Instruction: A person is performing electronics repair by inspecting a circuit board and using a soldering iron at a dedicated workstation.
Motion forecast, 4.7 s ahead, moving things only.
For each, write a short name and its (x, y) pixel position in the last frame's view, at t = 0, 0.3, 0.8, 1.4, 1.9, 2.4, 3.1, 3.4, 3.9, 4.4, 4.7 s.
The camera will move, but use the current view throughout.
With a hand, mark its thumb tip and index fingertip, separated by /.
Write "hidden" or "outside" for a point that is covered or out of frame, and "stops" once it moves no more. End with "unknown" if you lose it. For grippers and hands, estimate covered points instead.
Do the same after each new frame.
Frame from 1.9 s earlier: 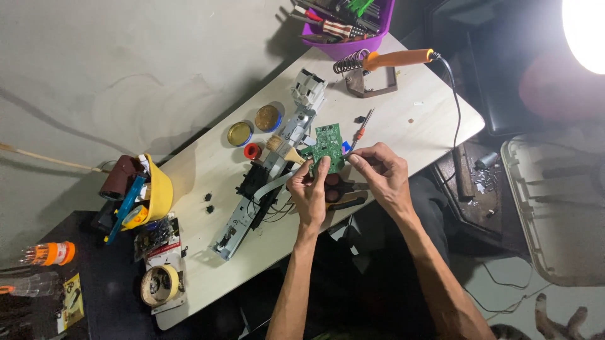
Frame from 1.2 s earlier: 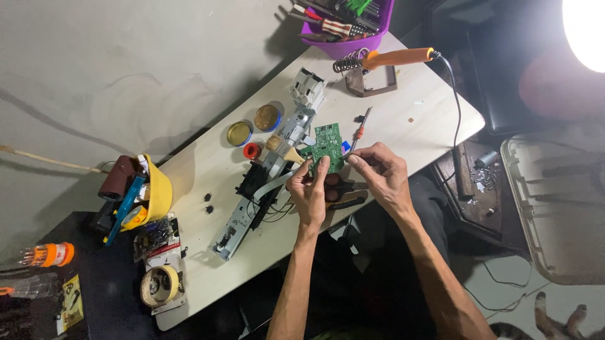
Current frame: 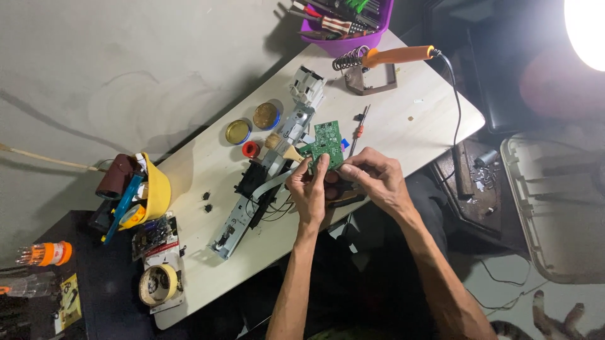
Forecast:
green circuit board: (327, 145) (326, 147) (316, 151) (316, 151) (316, 147) (324, 145) (325, 145) (323, 147) (325, 148) (332, 147) (331, 147)
small metal blade: (340, 167) (370, 146) (362, 151) (360, 154) (345, 150) (345, 162) (342, 163) (342, 161) (343, 163) (347, 164) (353, 161)
left hand: (330, 156)/(333, 163) (328, 159)/(330, 163) (324, 159)/(314, 149) (321, 160)/(320, 155) (323, 158)/(320, 151) (330, 162)/(323, 156) (326, 166)/(320, 156) (328, 162)/(319, 151) (327, 162)/(322, 151) (332, 163)/(327, 155) (330, 163)/(325, 157)
right hand: (339, 170)/(340, 167) (374, 145)/(370, 146) (365, 151)/(364, 152) (364, 154)/(365, 153) (353, 161)/(346, 147) (346, 163)/(347, 152) (343, 162)/(345, 161) (344, 160)/(343, 163) (343, 162)/(344, 166) (348, 160)/(350, 163) (354, 156)/(354, 160)

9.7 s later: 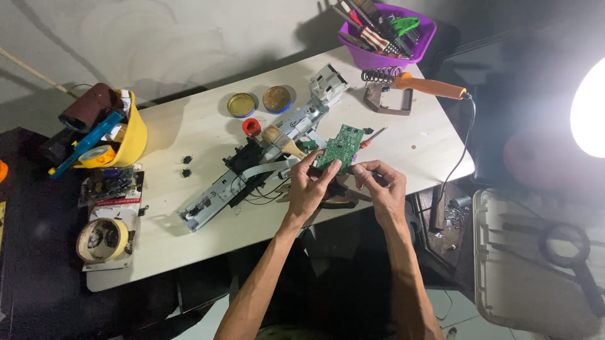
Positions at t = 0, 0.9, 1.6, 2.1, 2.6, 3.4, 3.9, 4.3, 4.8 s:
green circuit board: (341, 148) (342, 148) (342, 148) (343, 148) (343, 149) (343, 149) (344, 149) (342, 150) (329, 149)
right hand: (354, 164)/(353, 171) (355, 165)/(353, 172) (354, 165)/(352, 169) (356, 165)/(354, 169) (355, 164)/(352, 170) (358, 163)/(358, 165) (355, 165)/(355, 170) (362, 164)/(361, 165) (365, 165)/(363, 158)

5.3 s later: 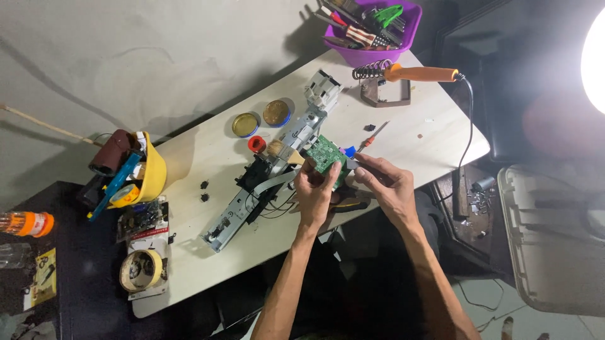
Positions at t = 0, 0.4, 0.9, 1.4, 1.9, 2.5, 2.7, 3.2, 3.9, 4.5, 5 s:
small metal blade: (353, 165) (351, 164) (352, 168) (352, 166) (353, 166) (354, 164) (354, 164) (355, 165) (356, 164) (357, 165) (366, 161)
left hand: (339, 167)/(330, 168) (345, 167)/(336, 158) (342, 170)/(331, 159) (344, 170)/(332, 157) (348, 171)/(337, 156) (353, 174)/(340, 161) (355, 173)/(341, 160) (358, 172)/(344, 162) (357, 172)/(343, 162) (356, 173)/(344, 161) (340, 168)/(329, 159)
right hand: (354, 170)/(356, 152) (355, 170)/(358, 156) (356, 168)/(354, 174) (355, 167)/(354, 174) (358, 164)/(357, 171) (358, 163)/(358, 168) (359, 162)/(358, 168) (358, 162)/(357, 168) (361, 162)/(358, 167) (362, 164)/(358, 170) (373, 161)/(368, 160)

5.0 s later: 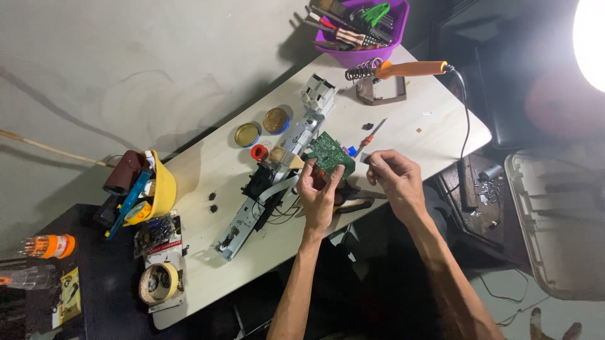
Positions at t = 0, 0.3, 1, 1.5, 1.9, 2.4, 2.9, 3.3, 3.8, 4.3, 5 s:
small metal blade: (366, 160) (363, 155) (352, 163) (353, 168) (353, 164) (354, 165) (354, 165) (354, 165) (355, 163) stops
right hand: (373, 159)/(368, 158) (368, 159)/(367, 147) (355, 169)/(356, 169) (355, 168)/(360, 162) (355, 170)/(357, 164) (356, 171)/(359, 168) (358, 169)/(362, 171) (358, 167)/(363, 171) (359, 166)/(365, 169) (360, 166)/(364, 166) (365, 164)/(368, 165)

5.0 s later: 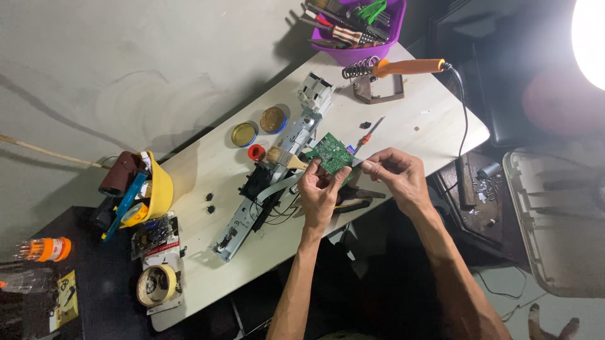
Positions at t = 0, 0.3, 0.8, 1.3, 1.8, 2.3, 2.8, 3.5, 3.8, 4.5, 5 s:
right hand: (362, 163)/(366, 164) (361, 161)/(364, 165) (361, 162)/(363, 165) (363, 161)/(366, 164) (374, 152)/(367, 147) (363, 159)/(368, 140) (362, 158)/(364, 151) (362, 161)/(363, 155) stops

